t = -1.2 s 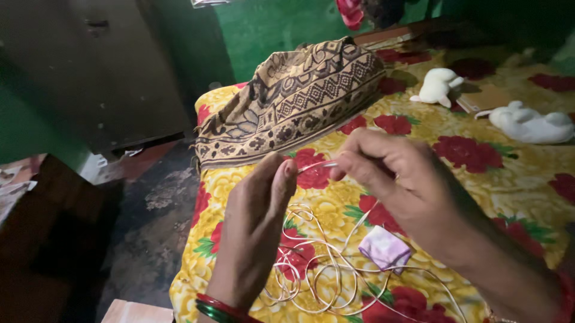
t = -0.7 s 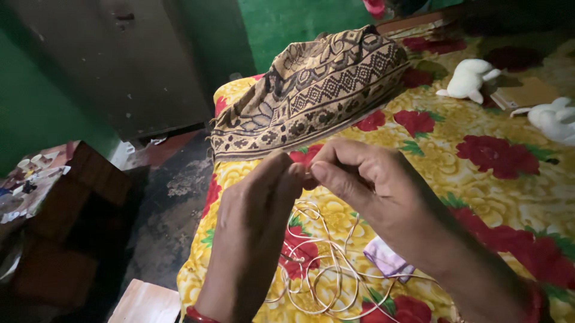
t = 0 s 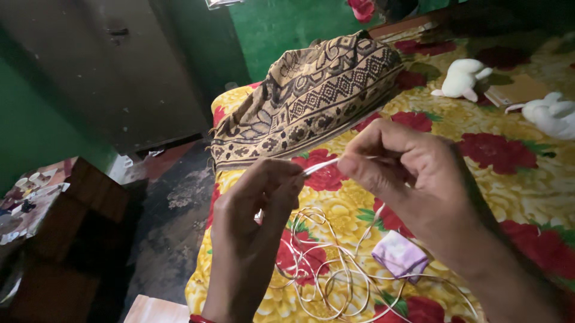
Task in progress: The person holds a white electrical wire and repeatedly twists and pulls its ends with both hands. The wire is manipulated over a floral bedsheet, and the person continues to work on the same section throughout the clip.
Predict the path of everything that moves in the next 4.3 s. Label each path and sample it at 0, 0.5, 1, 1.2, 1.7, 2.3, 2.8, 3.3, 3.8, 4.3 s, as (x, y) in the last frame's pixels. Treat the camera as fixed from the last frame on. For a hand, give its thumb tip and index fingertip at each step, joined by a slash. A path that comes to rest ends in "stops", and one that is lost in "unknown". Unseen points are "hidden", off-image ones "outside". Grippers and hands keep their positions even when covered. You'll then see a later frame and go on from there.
white electrical wire: (340, 249) (310, 262) (300, 270) (297, 268) (304, 272) (309, 272) (317, 272) (320, 268) (326, 269) (333, 265)
left hand: (297, 186)/(299, 184) (280, 190)/(283, 187) (277, 190)/(278, 184) (284, 190)/(278, 186) (267, 179)/(282, 179) (257, 184)/(268, 210) (274, 188)/(266, 216) (263, 190)/(264, 221) (281, 205)/(285, 236) (276, 216)/(271, 219)
right hand: (349, 166)/(350, 174) (329, 181)/(333, 206) (324, 188)/(319, 194) (345, 179)/(332, 184) (325, 201)/(319, 197) (366, 179)/(369, 168) (317, 199)/(314, 211) (316, 202)/(310, 204) (342, 197)/(338, 184) (355, 202)/(358, 207)

